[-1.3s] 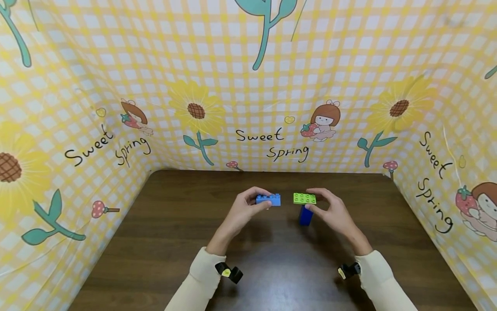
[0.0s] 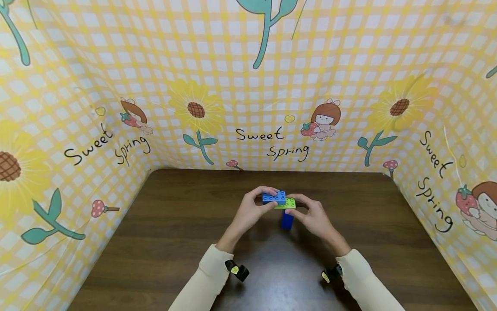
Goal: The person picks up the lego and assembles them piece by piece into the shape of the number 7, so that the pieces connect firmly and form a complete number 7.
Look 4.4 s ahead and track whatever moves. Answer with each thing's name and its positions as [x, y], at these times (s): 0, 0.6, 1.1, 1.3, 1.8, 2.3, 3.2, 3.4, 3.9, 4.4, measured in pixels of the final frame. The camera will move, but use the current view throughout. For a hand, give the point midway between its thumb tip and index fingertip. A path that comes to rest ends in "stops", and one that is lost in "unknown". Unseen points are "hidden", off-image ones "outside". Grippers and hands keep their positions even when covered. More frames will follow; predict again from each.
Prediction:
left hand: [269, 198] [268, 198] [270, 193] [271, 194] [272, 198] [271, 198] [272, 199] [272, 199] [269, 197] [254, 188]

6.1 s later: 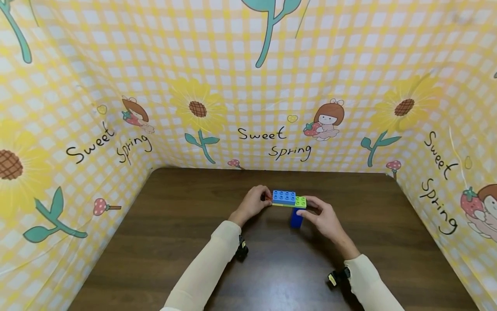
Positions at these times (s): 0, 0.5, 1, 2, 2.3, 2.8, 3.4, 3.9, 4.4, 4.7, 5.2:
small orange brick: [269, 198] [269, 198] [269, 198] [253, 173] [256, 172] [265, 171] [280, 178] [296, 191] [297, 194] [296, 197] [296, 199]
left hand: [263, 200] [264, 201] [264, 201] [246, 174] [249, 173] [257, 173] [273, 183] [287, 195] [289, 198] [287, 200] [287, 202]

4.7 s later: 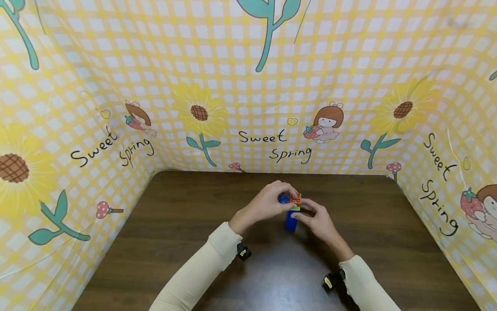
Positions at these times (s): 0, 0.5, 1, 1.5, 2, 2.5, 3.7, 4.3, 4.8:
light blue rectangular brick: [283, 199] [284, 200] [284, 200] [283, 200] [284, 200] [284, 200] [278, 199] [273, 192] [271, 189]
small orange brick: [296, 199] [296, 200] [295, 201] [295, 200] [296, 200] [295, 200] [295, 200] [288, 193] [285, 191]
left hand: [288, 202] [287, 204] [287, 204] [287, 204] [286, 205] [286, 205] [261, 198] [256, 193] [255, 190]

